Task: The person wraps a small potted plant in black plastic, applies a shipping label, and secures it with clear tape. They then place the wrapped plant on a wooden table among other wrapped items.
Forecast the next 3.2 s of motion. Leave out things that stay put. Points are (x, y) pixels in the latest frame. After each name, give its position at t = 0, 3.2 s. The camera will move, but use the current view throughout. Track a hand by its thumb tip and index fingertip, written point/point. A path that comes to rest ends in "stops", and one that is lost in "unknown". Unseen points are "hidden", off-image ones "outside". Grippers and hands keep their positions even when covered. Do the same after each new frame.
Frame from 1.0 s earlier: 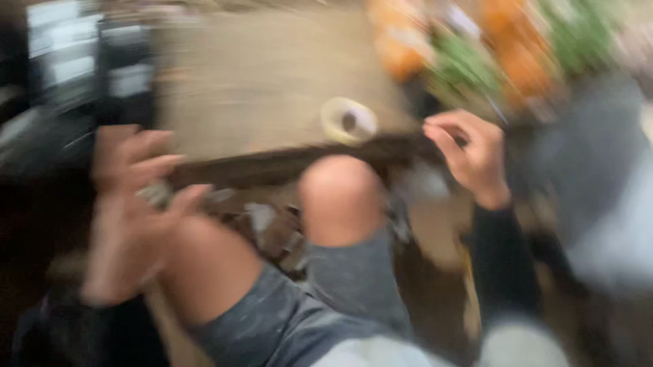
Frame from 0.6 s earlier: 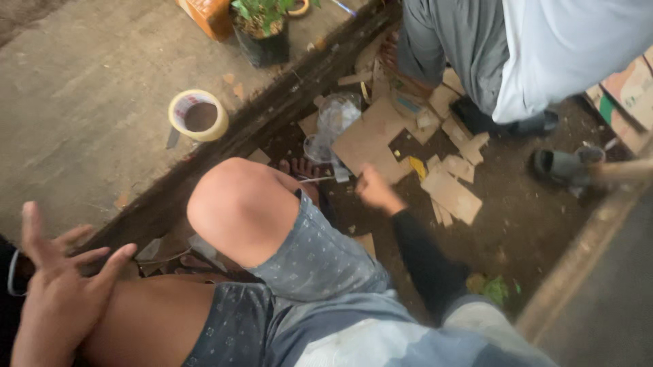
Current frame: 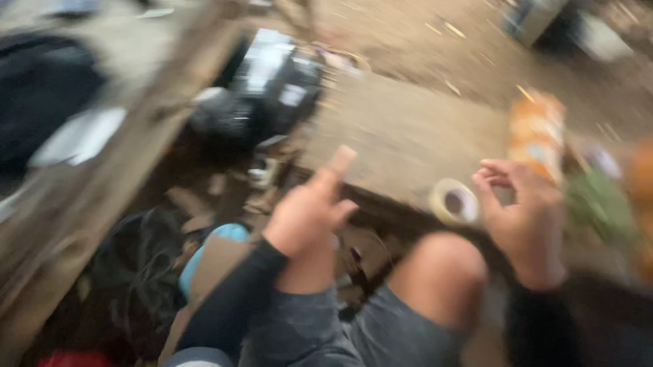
left hand: (350, 210)/(340, 154) outside
right hand: (478, 175)/(487, 161) (431, 92)/(485, 14)

